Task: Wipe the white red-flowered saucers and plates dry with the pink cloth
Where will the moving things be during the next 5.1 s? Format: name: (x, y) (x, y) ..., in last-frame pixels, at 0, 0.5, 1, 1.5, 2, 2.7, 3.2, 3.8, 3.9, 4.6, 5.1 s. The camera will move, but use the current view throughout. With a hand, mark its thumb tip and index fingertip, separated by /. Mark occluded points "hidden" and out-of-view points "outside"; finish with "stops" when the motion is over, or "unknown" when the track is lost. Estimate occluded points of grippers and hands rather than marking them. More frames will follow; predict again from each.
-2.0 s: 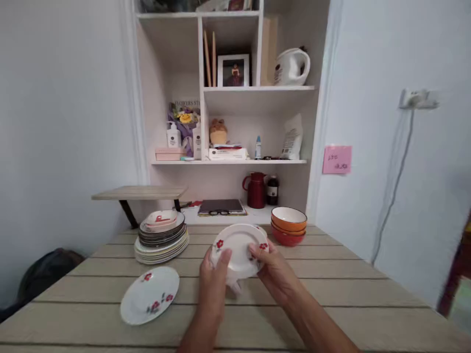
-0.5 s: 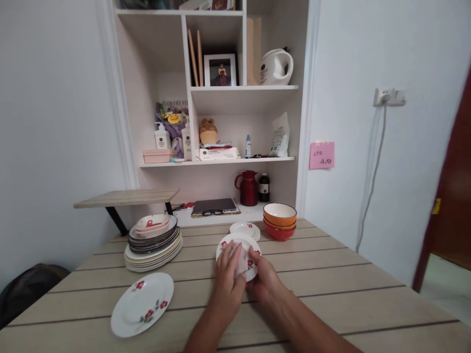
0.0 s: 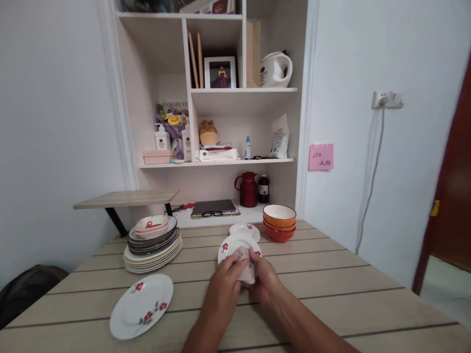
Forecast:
white saucer with red flowers: (240, 258) (238, 262) (232, 269) (229, 272) (231, 267) (231, 267) (231, 267) (231, 268) (232, 266) (230, 269) (227, 270)
pink cloth: (244, 267) (235, 261) (226, 258) (230, 259) (241, 265) (241, 269) (235, 263) (227, 260) (233, 263) (230, 262) (235, 263)
left hand: (232, 284)/(250, 260) (226, 281)/(238, 264) (220, 274)/(226, 258) (223, 277)/(232, 256) (234, 284)/(246, 264) (235, 286)/(247, 267) (228, 279)/(235, 265) (222, 279)/(228, 262) (228, 283)/(234, 267) (225, 280)/(229, 264) (230, 282)/(237, 264)
right hand: (248, 249)/(240, 251) (245, 252)/(239, 254) (239, 254)/(233, 259) (237, 254)/(230, 259) (240, 253)/(233, 258) (241, 253)/(234, 259) (240, 254)/(233, 259) (238, 253)/(232, 257) (241, 252)/(234, 257) (237, 254)/(232, 259) (236, 254)/(229, 260)

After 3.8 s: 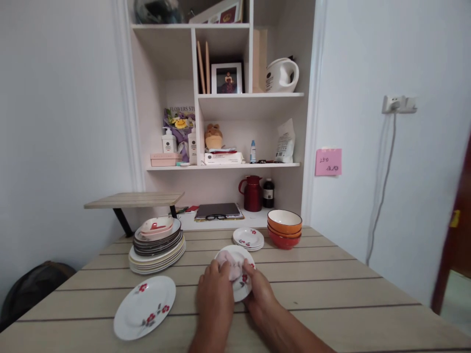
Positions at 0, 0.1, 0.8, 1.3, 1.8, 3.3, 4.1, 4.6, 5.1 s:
pink cloth: (230, 265) (236, 268) (233, 266) (238, 268) (245, 274) (243, 272) (241, 270) (225, 263) (234, 264)
left hand: (225, 284)/(232, 267) (231, 288)/(237, 272) (228, 285)/(232, 269) (233, 288)/(240, 270) (240, 295)/(248, 276) (242, 286)/(252, 277) (239, 288)/(249, 275) (223, 277)/(231, 266) (231, 277)/(241, 267)

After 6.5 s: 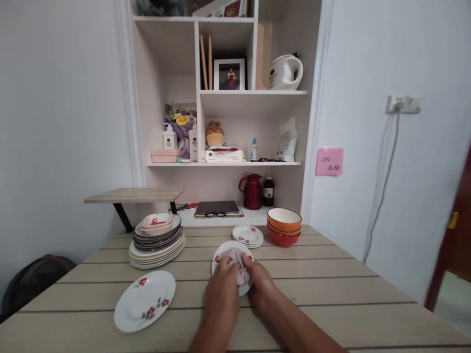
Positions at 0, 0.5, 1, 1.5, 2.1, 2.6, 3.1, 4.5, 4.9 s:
pink cloth: (238, 266) (243, 271) (225, 265) (237, 267) (239, 269) (225, 266) (234, 265) (227, 266) (221, 266)
left hand: (230, 283)/(239, 269) (237, 288)/(245, 280) (219, 277)/(225, 269) (232, 282)/(239, 269) (241, 283)/(248, 275) (224, 280)/(229, 274) (229, 278)/(235, 265) (225, 282)/(230, 267) (221, 278)/(223, 269)

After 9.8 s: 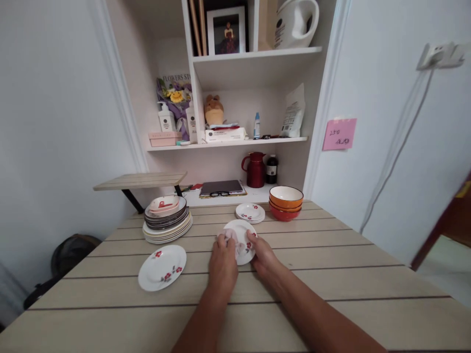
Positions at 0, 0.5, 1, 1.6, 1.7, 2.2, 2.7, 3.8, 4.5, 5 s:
pink cloth: (231, 239) (243, 235) (241, 239) (243, 239) (240, 238) (242, 240) (250, 249) (241, 243) stops
left hand: (230, 254)/(234, 243) (236, 254)/(246, 244) (235, 250)/(245, 241) (238, 256)/(249, 240) (237, 254)/(244, 239) (241, 259)/(250, 240) (248, 267)/(259, 250) (241, 257)/(247, 244) (239, 258)/(247, 242) (241, 260)/(250, 240)
right hand: (245, 232)/(241, 234) (255, 228)/(248, 228) (248, 232)/(240, 238) (248, 231)/(239, 237) (249, 231)/(240, 237) (249, 231)/(238, 236) (250, 230)/(241, 238) (248, 235)/(236, 239) stops

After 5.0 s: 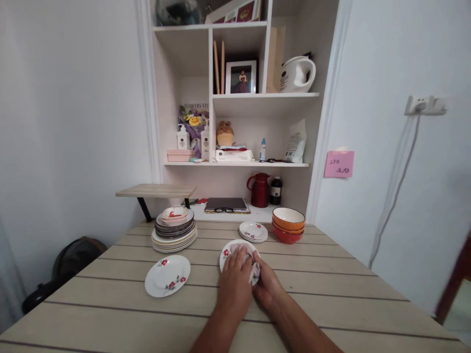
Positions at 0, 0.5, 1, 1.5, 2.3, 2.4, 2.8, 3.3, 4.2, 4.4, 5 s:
white saucer with red flowers: (240, 263) (244, 260) (240, 263) (242, 262) (244, 261) (242, 263) (246, 258) (247, 261) (250, 260) (251, 259) (254, 258)
pink cloth: (247, 260) (252, 261) (247, 256) (250, 258) (252, 264) (243, 254) (252, 265) (236, 252) (240, 255) stops
left hand: (244, 276)/(254, 257) (252, 282)/(260, 262) (245, 269)/(250, 254) (251, 276)/(259, 258) (252, 279)/(263, 265) (245, 270)/(252, 257) (252, 275)/(258, 266) (241, 265)/(245, 255) (244, 274)/(251, 260) (249, 278)/(257, 263) (244, 276)/(248, 259)
right hand: (251, 251)/(241, 253) (254, 252)/(244, 253) (251, 251)/(241, 252) (254, 250)/(241, 251) (255, 249)/(244, 252) (254, 250)/(244, 250) (258, 249)/(246, 251) (257, 250)/(247, 249) (261, 248)/(252, 249) (262, 248)/(252, 250) (264, 248)/(255, 248)

